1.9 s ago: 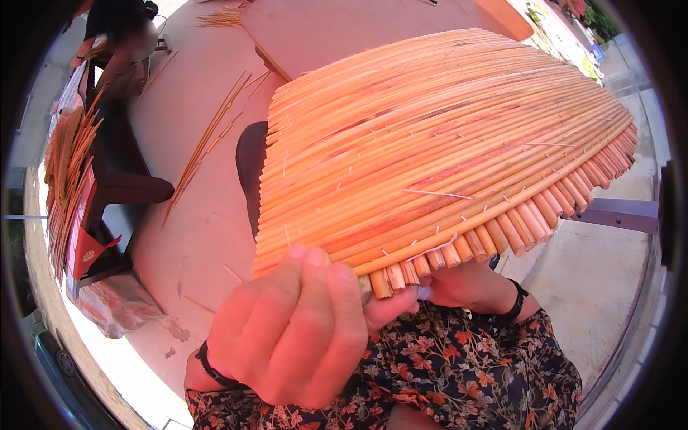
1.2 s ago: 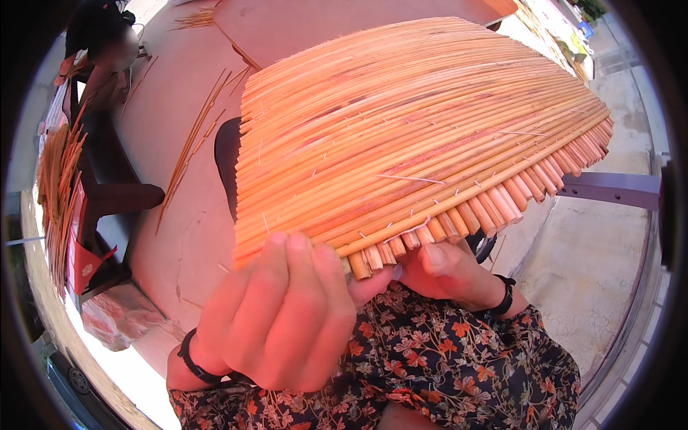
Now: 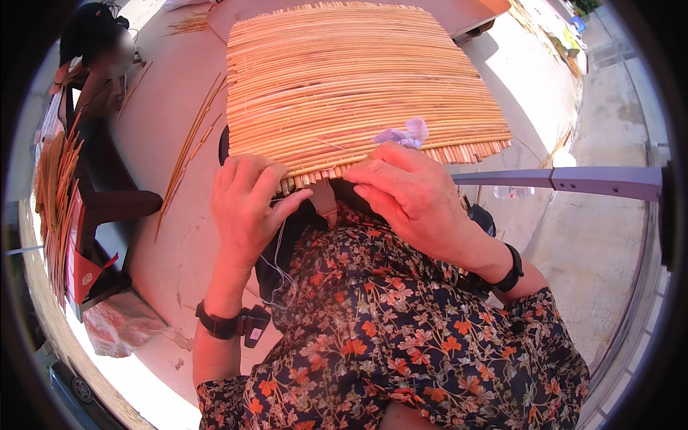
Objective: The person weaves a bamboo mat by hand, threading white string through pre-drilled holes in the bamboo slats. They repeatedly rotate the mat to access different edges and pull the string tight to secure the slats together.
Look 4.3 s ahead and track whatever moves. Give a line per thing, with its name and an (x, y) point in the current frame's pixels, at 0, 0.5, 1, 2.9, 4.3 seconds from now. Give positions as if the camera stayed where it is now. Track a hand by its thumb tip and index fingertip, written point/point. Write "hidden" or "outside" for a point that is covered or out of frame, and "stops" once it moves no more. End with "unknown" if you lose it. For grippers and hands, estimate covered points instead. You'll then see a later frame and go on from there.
white string with needle: (279, 269) (283, 266) (280, 255) (250, 124) (265, 156)
left hand: (297, 188)/(283, 174) (300, 194)/(300, 184) (260, 175)/(258, 172) (263, 112)/(268, 127) (151, 181)/(170, 172)
right hand: (366, 196)/(357, 181) (322, 180)/(322, 177) (312, 185)/(308, 179) outside (333, 109)/(331, 116)

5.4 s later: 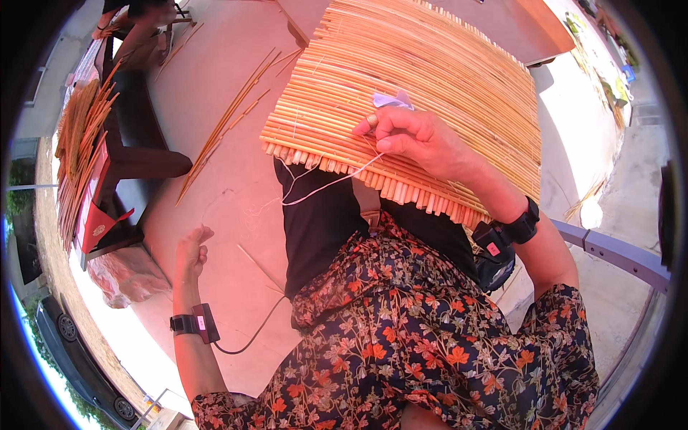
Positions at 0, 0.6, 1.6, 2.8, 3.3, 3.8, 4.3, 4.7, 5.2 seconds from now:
square bamboo slat mat: (414, 95) (407, 89) (397, 105) (391, 108) (392, 107) (386, 96) (368, 88) (369, 108) (369, 99)
white string with needle: (296, 200) (317, 192) (343, 221) (368, 217) (369, 217) (363, 210) (362, 200) (373, 236) (296, 266)
left hand: (200, 222)/(207, 227) (285, 129)/(299, 138) (339, 188)/(346, 182) (344, 187)/(352, 183) (345, 189)/(354, 183) (341, 184)/(354, 184) (329, 174)/(349, 176) (358, 244)/(367, 232) (269, 362)/(270, 346)
right hand: (380, 143)/(388, 146) (372, 168)/(378, 162) (402, 205)/(405, 200) (401, 194)/(385, 188) (401, 193)/(394, 191) (382, 179)/(382, 173) (376, 155)/(382, 149) (385, 178)/(385, 170) (373, 168)/(374, 164)

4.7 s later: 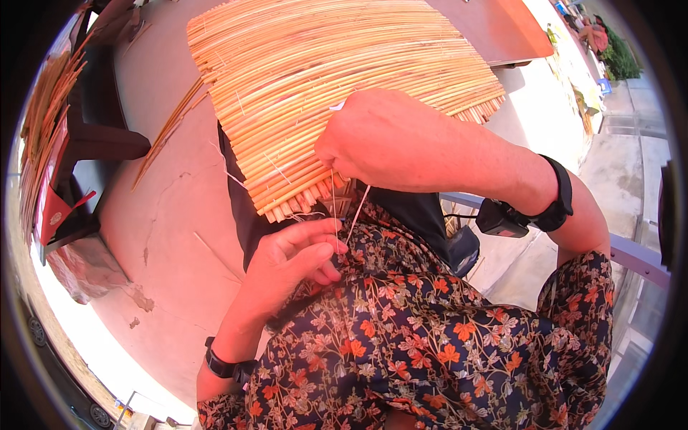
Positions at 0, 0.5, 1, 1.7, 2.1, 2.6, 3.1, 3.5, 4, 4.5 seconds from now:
square bamboo slat mat: (333, 75) (333, 65) (324, 53) (323, 37) hidden hidden hidden hidden hidden hidden
white string with needle: (342, 228) (249, 276) (249, 106) (268, 87) hidden hidden hidden hidden hidden hidden
left hand: (325, 238)/(335, 223) (235, 391)/(233, 374) (102, 34)/(93, 22) (305, 174)/(295, 147) unknown
right hand: (354, 159)/(353, 149) (339, 147)/(341, 143) (330, 142)/(341, 137) (342, 121)/(352, 119) unknown

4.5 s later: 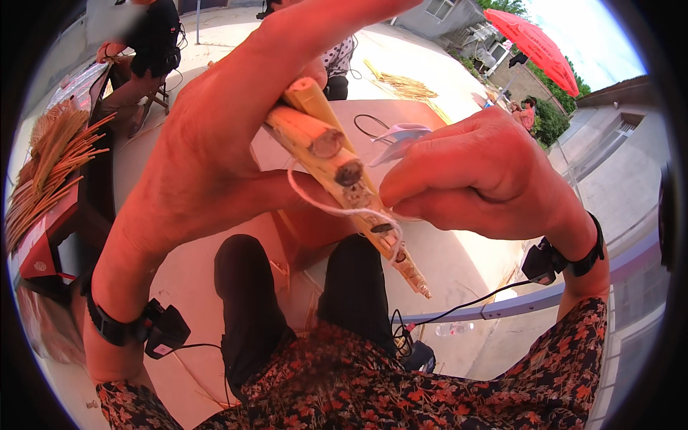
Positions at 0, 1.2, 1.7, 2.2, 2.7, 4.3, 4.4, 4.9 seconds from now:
square bamboo slat mat: (349, 188) (311, 285) (288, 288) (309, 288) (310, 289) (399, 100) (492, 137) (516, 142)
white string with needle: (344, 212) (288, 301) (285, 310) (294, 314) (295, 314) outside (549, 23) (573, 65)
left hand: (319, 195)/(364, 34) (283, 336)/(281, 331) (299, 361)/(305, 346) (290, 362)/(298, 338) (289, 367)/(297, 337) (388, 40)/outside (448, 69)/outside (474, 120)/outside
right hand: (408, 205)/(401, 200) (355, 336)/(349, 331) (358, 292)/(355, 290) (357, 330)/(343, 329) (354, 336)/(336, 335) (492, 52)/(468, 52) (542, 92)/(520, 89) (572, 153)/(569, 144)

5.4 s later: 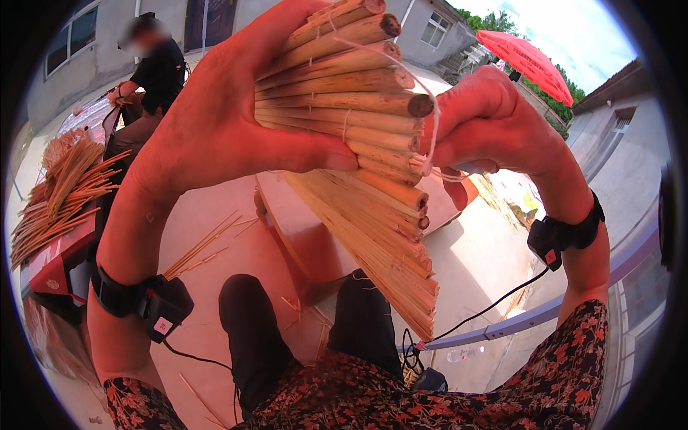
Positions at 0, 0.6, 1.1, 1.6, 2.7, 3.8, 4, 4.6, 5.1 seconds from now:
square bamboo slat mat: (355, 177) (367, 163) (363, 163) (358, 166) (300, 265) (280, 318) (282, 319) (280, 313) (281, 312)
white string with needle: (425, 88) (396, 153) (397, 165) (394, 166) (296, 271) (272, 335) (274, 342) (272, 337) (273, 334)
left hand: (331, 164)/(351, 35) (350, 170)/(364, 86) (347, 167)/(363, 100) (342, 170)/(358, 108) (307, 300)/(300, 279) (275, 351)/(270, 343) (273, 352)/(265, 340) (272, 347)/(264, 334) (273, 345)/(264, 331)
right hand: (434, 155)/(409, 158) (409, 162)/(400, 167) (401, 173)/(395, 179) (394, 175)/(387, 178) (357, 304)/(354, 297) (312, 339)/(309, 335) (317, 347)/(307, 345) stops

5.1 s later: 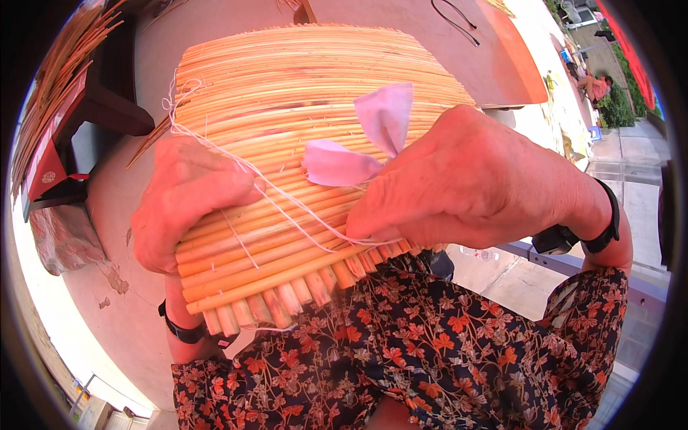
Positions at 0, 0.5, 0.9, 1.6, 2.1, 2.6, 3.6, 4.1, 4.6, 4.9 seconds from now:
square bamboo slat mat: (312, 118) (291, 102) outside hidden hidden hidden hidden hidden hidden hidden
white string with needle: (274, 189) (252, 178) outside hidden hidden hidden hidden hidden hidden hidden
left hand: (271, 225)/(245, 180) (251, 214)/(219, 166) unknown
right hand: (402, 231)/(365, 225) (419, 225)/(390, 224) (520, 54)/(474, 18) unknown

